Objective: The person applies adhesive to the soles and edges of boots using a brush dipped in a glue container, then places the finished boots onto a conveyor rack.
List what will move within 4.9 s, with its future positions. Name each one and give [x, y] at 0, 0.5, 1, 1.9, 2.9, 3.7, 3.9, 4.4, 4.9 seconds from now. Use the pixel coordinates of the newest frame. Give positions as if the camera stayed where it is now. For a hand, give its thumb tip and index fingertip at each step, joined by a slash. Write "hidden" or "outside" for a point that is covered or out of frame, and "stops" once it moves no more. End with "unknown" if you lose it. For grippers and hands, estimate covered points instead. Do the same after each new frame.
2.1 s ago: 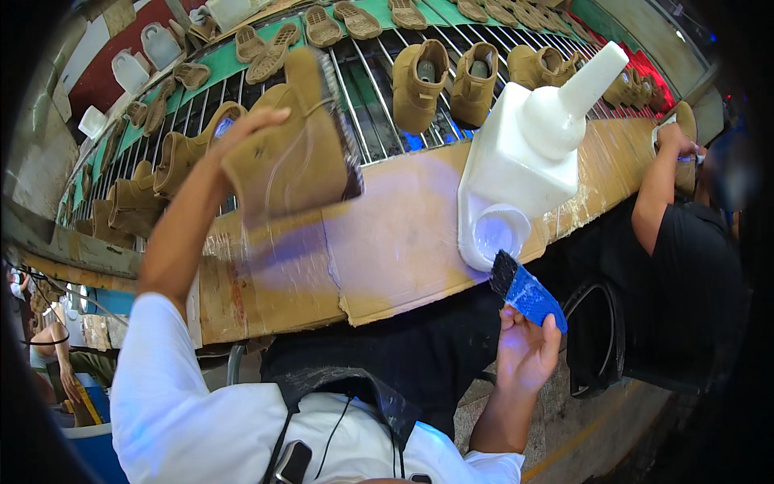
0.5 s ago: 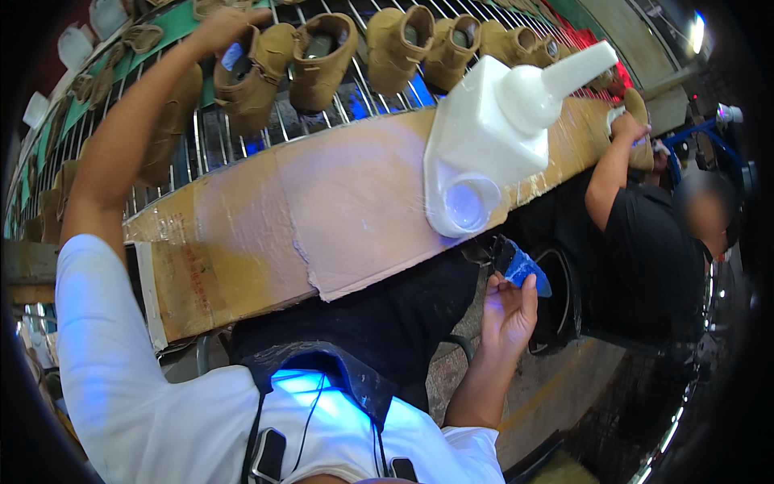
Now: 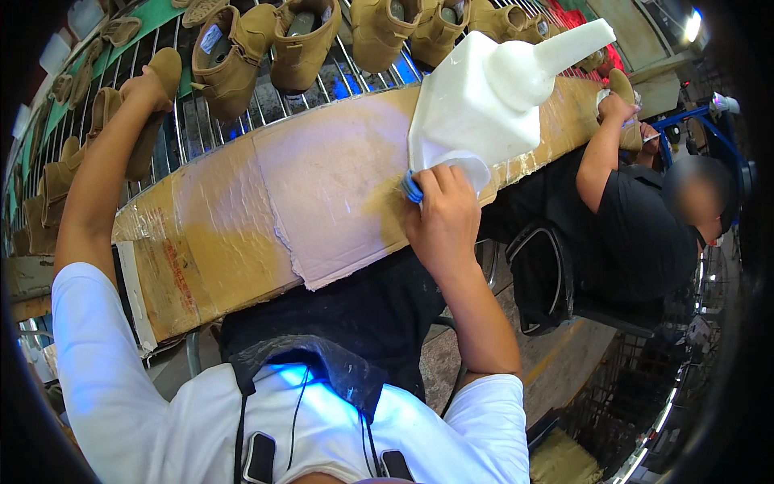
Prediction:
blue glue brush: [412, 188] [548, 278] [606, 344] [558, 307] [515, 263] [521, 260] [521, 254] [511, 251] [498, 229]
tan suede boot: [150, 111] [137, 118] [86, 130] [277, 150] [210, 229] stops
left hand: [164, 110]/[142, 66] [150, 108]/[133, 56] [82, 142]/[48, 106] [273, 203]/[240, 54] [385, 193]/[390, 167] [152, 372]/[135, 321] unknown
right hand: [417, 202]/[422, 188] [546, 277]/[548, 275] [612, 347]/[609, 344] [570, 315]/[563, 312] [531, 267]/[525, 262] [537, 264]/[528, 258] [541, 261]/[531, 255] [528, 254]/[520, 254] [517, 239]/[508, 236]

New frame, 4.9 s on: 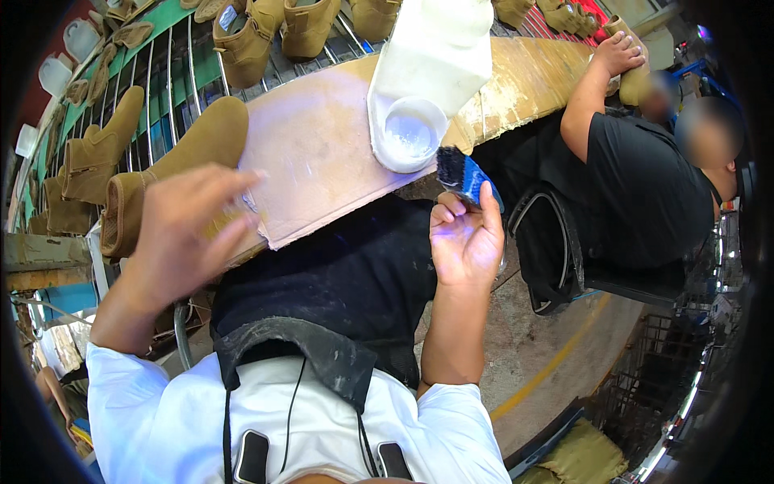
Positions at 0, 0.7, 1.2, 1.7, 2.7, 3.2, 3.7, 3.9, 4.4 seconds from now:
blue glue brush: [468, 178] [457, 165] [390, 157] [264, 92] [305, 142] [264, 100] [297, 152] [298, 131] [278, 125]
tan suede boot: [179, 167] [172, 176] [218, 195] [221, 195] stops
left hand: [244, 226]/[252, 178] [199, 182]/[199, 94] [224, 144]/[225, 113] [212, 118]/[213, 144] [194, 120]/[200, 135] [217, 122]/[216, 109] [200, 119]/[197, 115] [189, 118]/[198, 132] [206, 112]/[208, 124]
right hand: [491, 188]/[481, 185] [487, 191]/[466, 173] [399, 169]/[394, 155] [271, 121]/[275, 82] [324, 164]/[310, 153] [278, 126]/[280, 117] [304, 162]/[292, 162] [305, 133]/[292, 145] [280, 134]/[288, 143]

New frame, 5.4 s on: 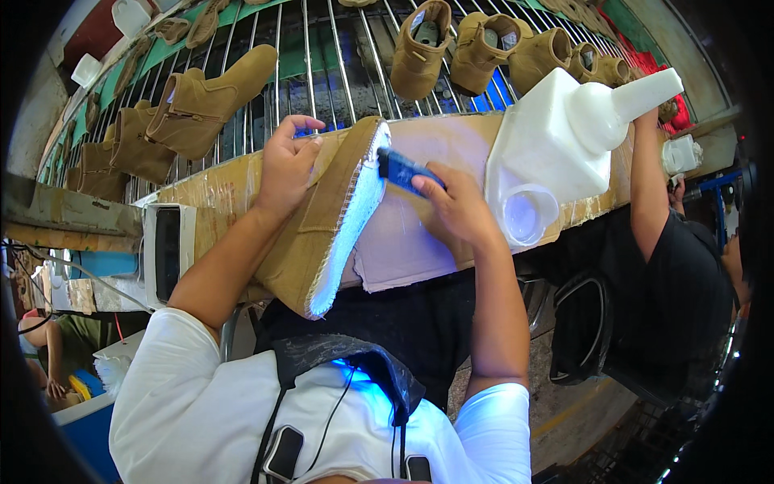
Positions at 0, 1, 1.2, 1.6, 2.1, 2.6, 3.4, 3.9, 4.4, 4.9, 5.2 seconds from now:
blue glue brush: [408, 172] [453, 219] [447, 209] [392, 141] [387, 248] [505, 242] [511, 263] [510, 266] [515, 254] [590, 282] [580, 258]
tan suede boot: [327, 220] [328, 215] [326, 217] [321, 218] [323, 221] [328, 237] [326, 252] [326, 252] [326, 252] [322, 234] [325, 237]
left hand: [319, 141]/[318, 127] [314, 132]/[311, 113] [309, 128]/[310, 135] [316, 128]/[310, 156] [312, 129]/[310, 131] [327, 165]/[325, 158] [407, 205]/[400, 213] [328, 102]/[322, 85] [360, 109]/[357, 111] [318, 244]/[334, 220] [322, 244]/[344, 218]
right hand: [411, 183]/[423, 190] [455, 225]/[450, 260] [444, 219]/[439, 242] [417, 137]/[404, 165] [413, 241]/[408, 265] [481, 260]/[481, 278] [493, 274]/[480, 297] [491, 279]/[481, 300] [516, 265]/[494, 277] [611, 300]/[600, 288] [576, 257]/[581, 254]

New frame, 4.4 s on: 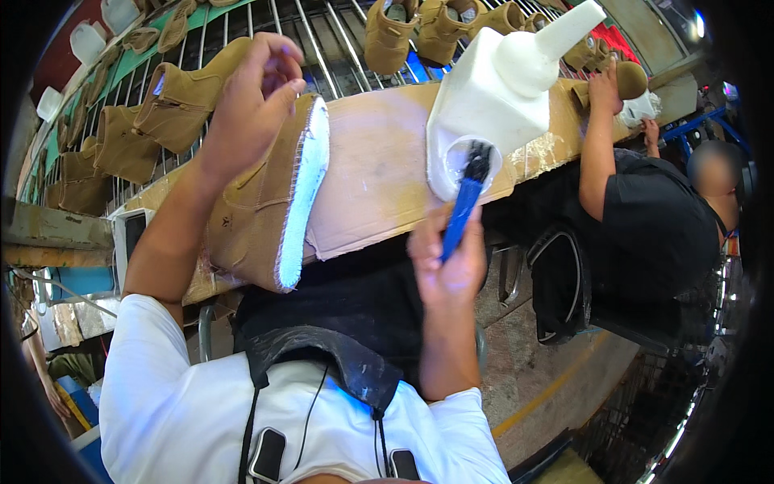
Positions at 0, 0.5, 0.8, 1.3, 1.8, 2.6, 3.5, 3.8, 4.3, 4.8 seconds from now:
blue glue brush: [466, 200] [552, 223] [537, 201] [490, 156] [482, 167] [399, 184] [402, 221] [411, 242] [435, 242] [444, 263]
tan suede boot: [266, 202] [280, 210] [282, 210] [213, 158] [313, 244] [311, 257] [315, 259] [316, 260] [319, 260] [324, 260]
left hand: [300, 86]/[298, 89] [277, 219]/[291, 200] [279, 215]/[300, 196] [189, 233]/[185, 171] [311, 220]/[310, 167] [308, 250]/[316, 223] [308, 251]/[321, 231] [309, 251]/[321, 230] [313, 253]/[325, 220] [314, 242]/[334, 211]
right hand: [469, 210]/[449, 225] [578, 237]/[564, 227] [532, 199]/[537, 197] [485, 168]/[499, 167] [475, 174]/[482, 166] [412, 173]/[409, 178] [404, 222]/[404, 217] [411, 247]/[412, 238] [435, 254]/[439, 236] [449, 277]/[452, 254]

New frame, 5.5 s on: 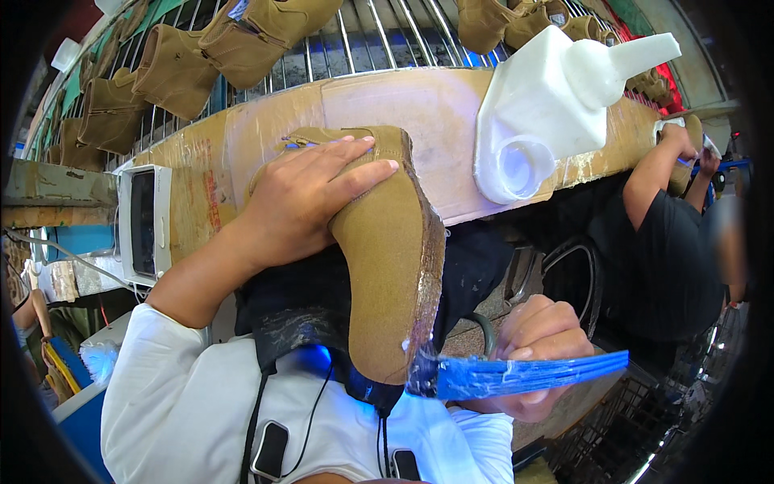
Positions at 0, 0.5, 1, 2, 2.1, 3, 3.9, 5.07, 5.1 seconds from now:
blue glue brush: [514, 375] [533, 393] [567, 340] [582, 306] [591, 310] [580, 217] [538, 130] [518, 283] [517, 287]
tan suede boot: [381, 240] [396, 235] [393, 238] [428, 218] [432, 212] [305, 80] [385, 221] [391, 197] [390, 198]
left hand: [357, 210]/[385, 162] [363, 211]/[398, 158] [362, 215]/[404, 157] [380, 196]/[416, 128] [372, 200]/[413, 126] [310, 167]/[313, 106] [357, 281]/[378, 165] [385, 220]/[394, 124] [385, 216]/[394, 125]
right hand: [517, 396]/[526, 346] [525, 415]/[561, 367] [588, 376]/[573, 334] [585, 353]/[584, 300] [588, 352]/[596, 299] [571, 216]/[582, 209] [560, 137]/[555, 128] [511, 311]/[532, 274] [508, 313]/[531, 276]

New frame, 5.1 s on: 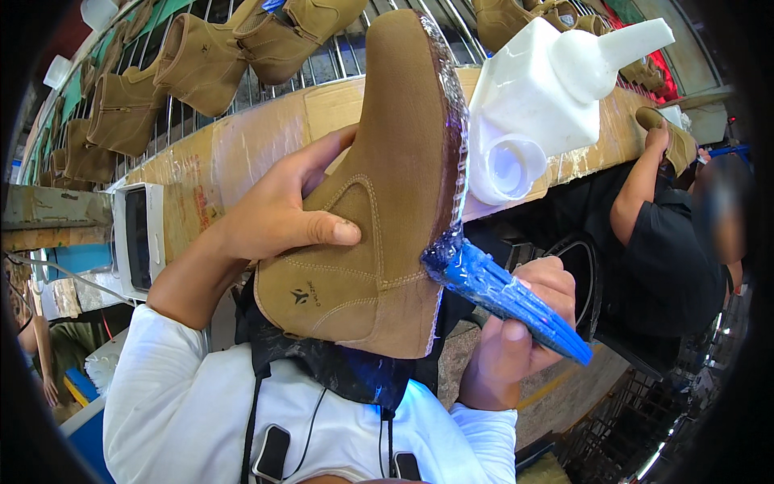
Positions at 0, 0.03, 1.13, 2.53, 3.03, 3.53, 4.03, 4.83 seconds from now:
blue glue brush: [507, 296] [505, 300] [518, 188] [548, 318] [561, 318] [548, 248] [593, 230] [579, 211]
tan suede boot: [375, 212] [374, 212] [339, 212] [342, 235] [324, 233] [308, 210] [368, 40] [453, 4]
left hand: [366, 239]/[378, 134] [366, 236]/[379, 134] [330, 162]/[338, 134] [314, 137]/[355, 144] [458, 213]/[450, 185] [433, 195]/[428, 173] outside/[393, 2] outside
right hand: [499, 325]/[522, 285] [495, 327]/[520, 288] [529, 191]/[536, 183] [538, 342]/[566, 308] [542, 339]/[581, 309] [556, 261]/[561, 223] [607, 249]/[599, 232] [594, 223]/[587, 208]

